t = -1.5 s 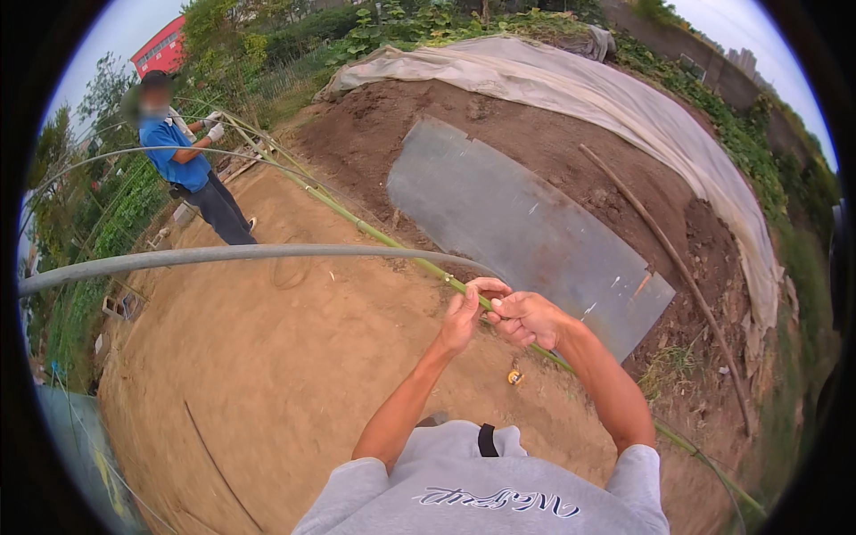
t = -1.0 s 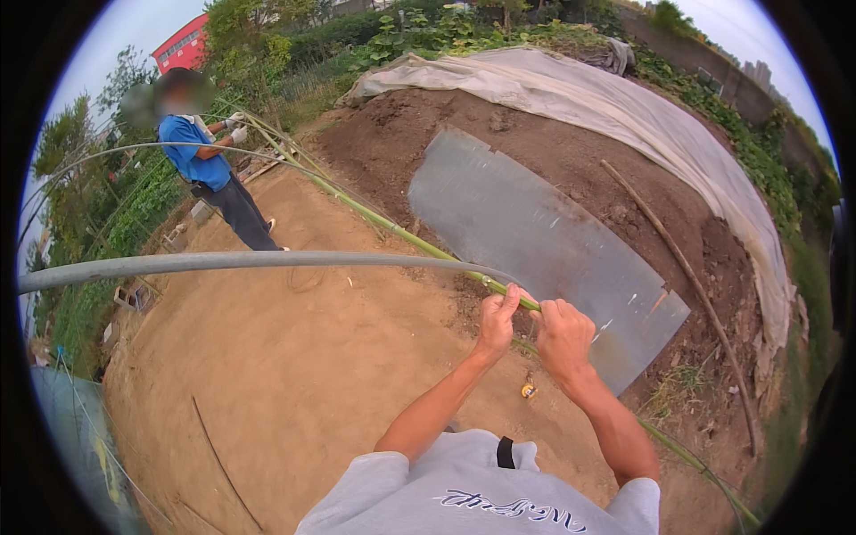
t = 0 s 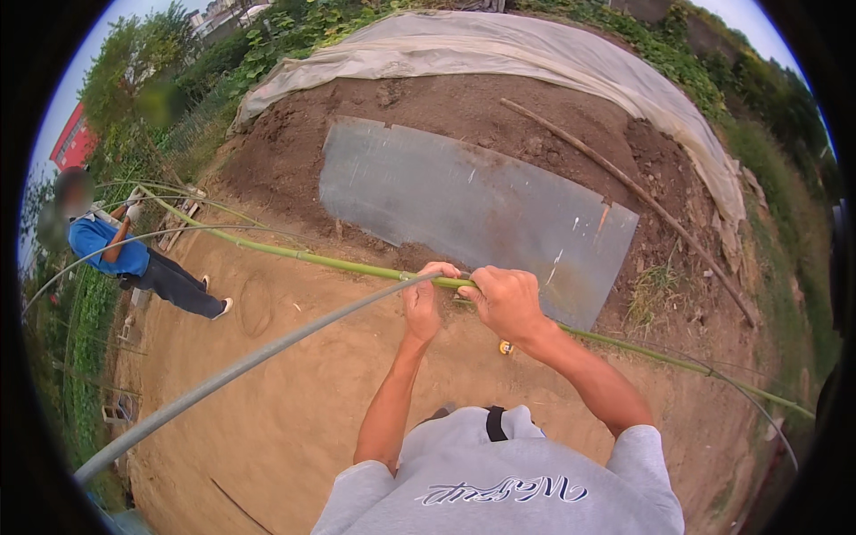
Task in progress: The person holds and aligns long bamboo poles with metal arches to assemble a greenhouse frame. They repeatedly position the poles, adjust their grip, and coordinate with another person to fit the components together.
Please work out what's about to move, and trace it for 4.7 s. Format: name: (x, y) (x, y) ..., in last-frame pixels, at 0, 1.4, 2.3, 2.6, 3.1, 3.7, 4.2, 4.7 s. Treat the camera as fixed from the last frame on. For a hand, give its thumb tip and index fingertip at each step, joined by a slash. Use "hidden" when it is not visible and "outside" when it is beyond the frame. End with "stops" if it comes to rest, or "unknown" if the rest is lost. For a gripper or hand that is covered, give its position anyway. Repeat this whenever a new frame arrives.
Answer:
long green bamboo pole: (321, 259) (314, 258) (318, 248) (305, 243) (310, 248) (279, 253) stops
left hand: (423, 277)/(452, 277) (409, 284)/(442, 268) (419, 272)/(437, 274) (417, 273)/(435, 276) (413, 272)/(432, 277) (401, 284)/(422, 276) (410, 300)/(422, 297) (397, 299)/(409, 302)
right hand: (467, 294)/(482, 286) (454, 303)/(466, 311) (454, 282)/(474, 299) (455, 282)/(471, 298) (486, 300)/(490, 288) (482, 313)/(486, 307) (481, 323)/(484, 318) (465, 334)/(469, 337)

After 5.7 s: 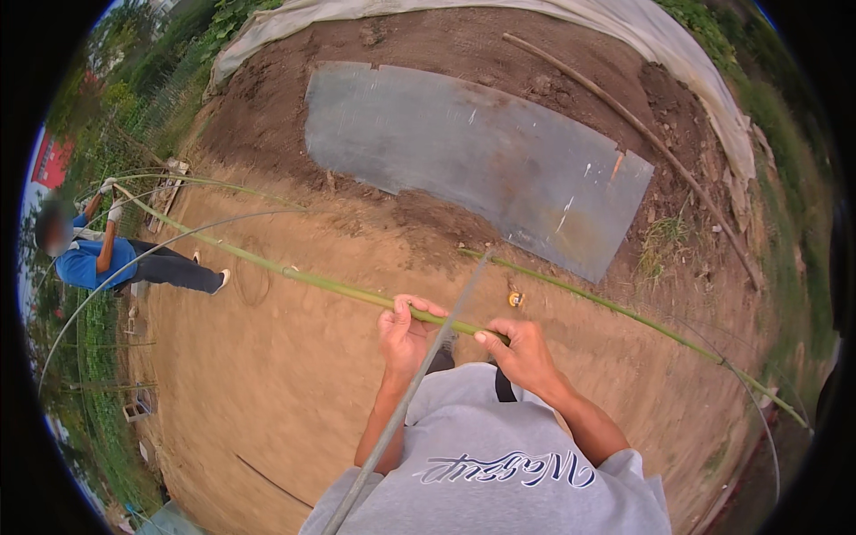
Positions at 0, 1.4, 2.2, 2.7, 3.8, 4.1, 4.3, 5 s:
long green bamboo pole: (284, 270) (313, 257) (322, 263) (371, 281) (342, 265) (317, 258) (304, 250) (297, 266)
left hand: (398, 303)/(420, 308) (432, 286)/(465, 271) (433, 293)/(464, 287) (430, 291)/(455, 288) (440, 273)/(449, 290) (436, 272)/(445, 288) (450, 267)/(467, 280) (438, 263)/(461, 279)
right hand: (481, 338)/(485, 338) (466, 305)/(465, 290) (498, 314)/(507, 293) (634, 367)/(632, 364) (722, 357)/(713, 358) (722, 356)/(713, 356) (724, 361)/(715, 361) (721, 348)/(713, 357)

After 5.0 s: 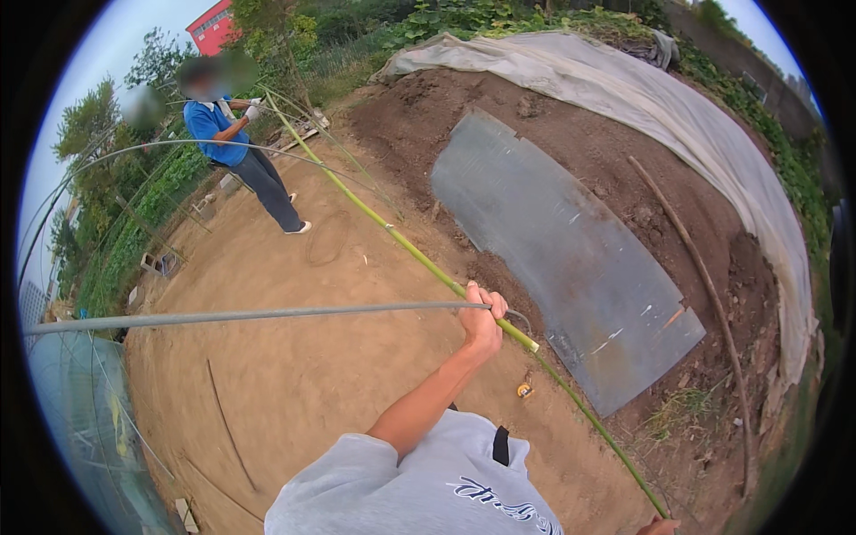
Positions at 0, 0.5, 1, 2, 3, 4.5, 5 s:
left hand: (474, 283)/(483, 303) (475, 282)/(483, 302) (477, 287)/(485, 309) (464, 292)/(482, 299) (432, 281)/(443, 297) (427, 290)/(447, 303) (431, 294)/(450, 310)
right hand: (676, 515)/(664, 522) (667, 507)/(660, 514) (569, 368)/(545, 370) (516, 331)/(502, 342) (489, 339)/(480, 353) stops

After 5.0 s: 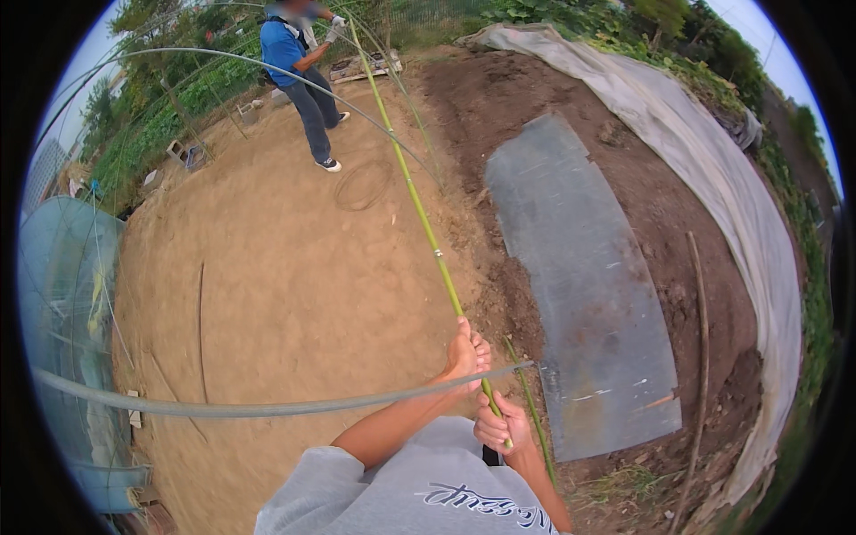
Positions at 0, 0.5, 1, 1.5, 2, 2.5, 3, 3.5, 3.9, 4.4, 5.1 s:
long green bamboo pole: (427, 225) (426, 231) (433, 232) (447, 234) (446, 234) (464, 245) (471, 250) (466, 253) (450, 243) (447, 240) (440, 242)
left hand: (460, 318)/(474, 344) (462, 341)/(480, 357) (475, 338)/(496, 346) (525, 378)/(504, 339) (510, 348)/(495, 323) (506, 357)/(492, 319) (505, 358)/(496, 322) (495, 349)/(488, 327) (504, 349)/(472, 314) (514, 350)/(479, 315) (525, 347)/(517, 323)
right hand: (500, 393)/(490, 405) (499, 392)/(489, 406) (515, 401)/(502, 415) (530, 402)/(515, 415) (538, 402)/(517, 411) (531, 401)/(514, 408) (553, 418)/(546, 419) (545, 439)/(542, 438) (540, 459)/(537, 458) (512, 510)/(510, 512) outside

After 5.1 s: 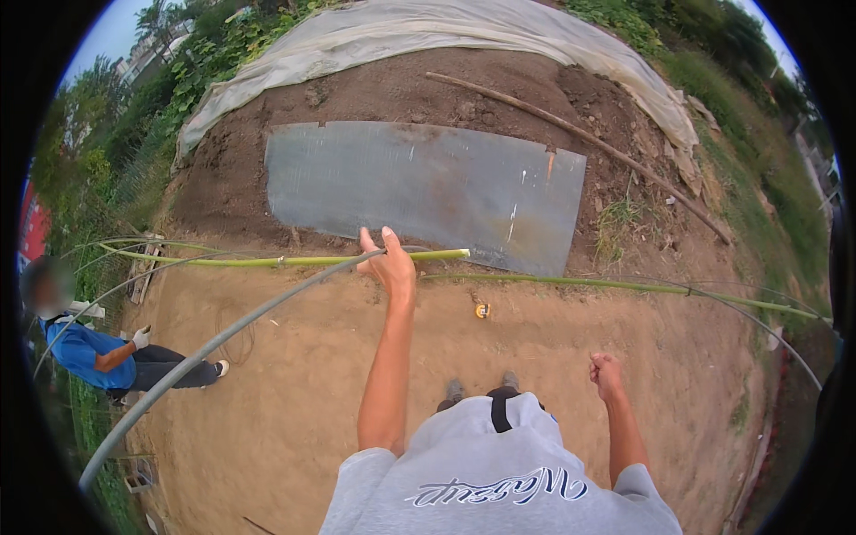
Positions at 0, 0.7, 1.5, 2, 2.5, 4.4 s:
long green bamboo pole: (274, 262) (276, 264) (301, 252) (305, 249) (304, 236) (288, 253)
left hand: (393, 240)/(373, 238) (396, 272)/(380, 260) (399, 259)/(397, 248) (401, 255)/(396, 249) (413, 243)/(406, 235) (424, 238)/(408, 235)
right hand: (595, 357)/(593, 360) (651, 313)/(649, 314) (680, 294)/(683, 286) (715, 301)/(714, 299) (720, 268)/(714, 268) (694, 256)/(700, 262)

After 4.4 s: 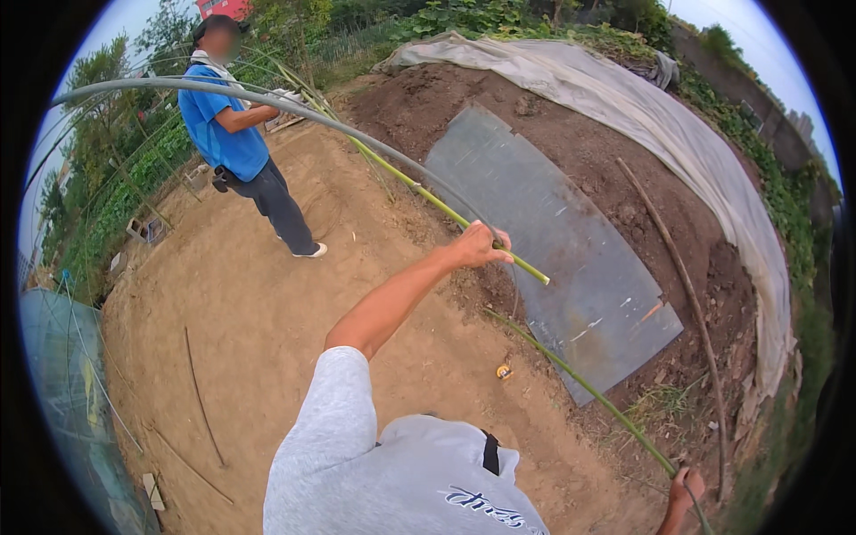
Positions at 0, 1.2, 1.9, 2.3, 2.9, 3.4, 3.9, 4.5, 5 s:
long green bamboo pole: (412, 185) (396, 182) (401, 169) (411, 158) (416, 162) (433, 167) (445, 160) (450, 165) (445, 160)
left hand: (512, 262)/(503, 250) (508, 277)/(500, 267) (496, 277)/(492, 269) (502, 264)/(500, 255) (436, 204)/(449, 231) (440, 204)/(453, 233) (441, 205)/(450, 236) (455, 236)/(449, 243) (455, 247)/(456, 252)
right hand: (688, 470)/(688, 481) (590, 450)/(592, 451) (507, 272)/(493, 283) (501, 261)/(501, 271) (502, 261)/(494, 270) (492, 261)/(488, 268) (490, 263)/(486, 267) (489, 260)/(489, 264) (483, 259)/(486, 263)

